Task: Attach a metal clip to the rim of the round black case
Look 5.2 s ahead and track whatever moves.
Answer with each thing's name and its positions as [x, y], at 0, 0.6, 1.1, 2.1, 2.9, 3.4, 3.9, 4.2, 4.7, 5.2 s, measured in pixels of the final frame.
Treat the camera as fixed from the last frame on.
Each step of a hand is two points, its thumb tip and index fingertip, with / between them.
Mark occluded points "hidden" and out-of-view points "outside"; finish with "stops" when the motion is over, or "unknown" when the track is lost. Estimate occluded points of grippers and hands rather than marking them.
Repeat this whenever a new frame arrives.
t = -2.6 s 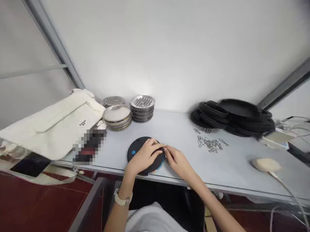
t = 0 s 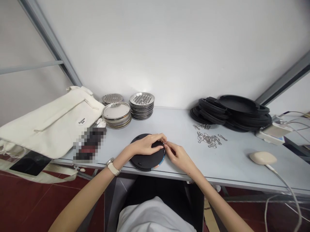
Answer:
left hand: [163, 148]/[168, 144] [162, 147]/[168, 145] [162, 147]/[167, 146] [162, 147]/[167, 145] [162, 148]/[166, 146] [162, 147]/[164, 147] [162, 148]/[168, 144] [162, 147]/[167, 144] [162, 147]/[166, 146] [161, 141]/[164, 143]
right hand: [166, 146]/[166, 153] [165, 146]/[166, 153] [165, 146]/[167, 154] [165, 147]/[169, 154] [165, 146]/[170, 154] [164, 147]/[167, 152] [165, 147]/[168, 153] [165, 147]/[168, 151] [166, 146]/[167, 148] [165, 146]/[165, 147]

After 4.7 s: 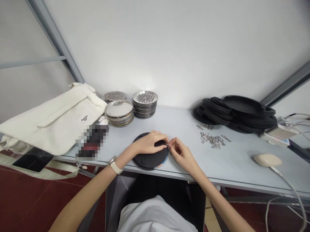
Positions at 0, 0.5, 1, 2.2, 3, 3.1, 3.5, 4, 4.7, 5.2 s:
left hand: [166, 146]/[170, 146] [165, 140]/[168, 142] [167, 147]/[170, 144] [166, 147]/[170, 139] [165, 147]/[170, 139] [165, 147]/[170, 139] [166, 147]/[169, 139] [166, 147]/[169, 138] [164, 147]/[169, 144] [165, 148]/[171, 144]
right hand: [170, 145]/[170, 147] [169, 145]/[168, 146] [168, 146]/[167, 151] [169, 146]/[167, 152] [170, 146]/[168, 153] [169, 146]/[168, 154] [169, 146]/[169, 155] [169, 146]/[171, 155] [169, 147]/[169, 155] [169, 148]/[168, 154]

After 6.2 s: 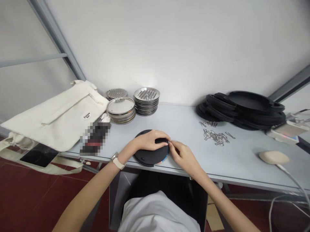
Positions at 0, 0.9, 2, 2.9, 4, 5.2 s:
left hand: [167, 145]/[172, 142] [154, 159]/[161, 141] [155, 168]/[160, 141] stops
right hand: [170, 144]/[170, 151] [169, 142]/[169, 145] [167, 138]/[171, 145] [167, 138]/[166, 138] [169, 136]/[170, 141] [166, 137]/[165, 137]

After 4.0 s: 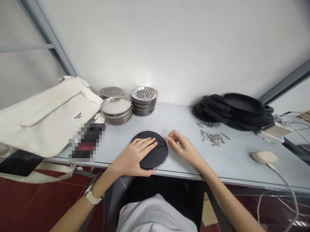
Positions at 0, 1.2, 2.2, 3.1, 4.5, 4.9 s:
right hand: [169, 138]/[169, 143] [166, 139]/[165, 139] [166, 141]/[167, 144] [170, 150]/[164, 140] [170, 155]/[166, 145] [170, 154]/[165, 143]

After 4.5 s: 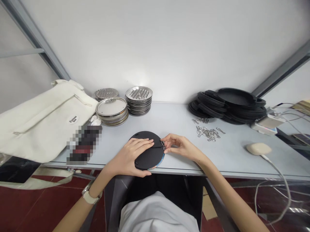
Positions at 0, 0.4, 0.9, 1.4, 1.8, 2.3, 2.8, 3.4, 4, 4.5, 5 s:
right hand: [166, 153]/[162, 143] [166, 152]/[161, 141] [166, 146]/[161, 143] [165, 141]/[163, 140] [162, 141]/[161, 138] [163, 141]/[163, 142] [163, 142]/[168, 149] [163, 143]/[170, 150] [164, 142]/[168, 149] stops

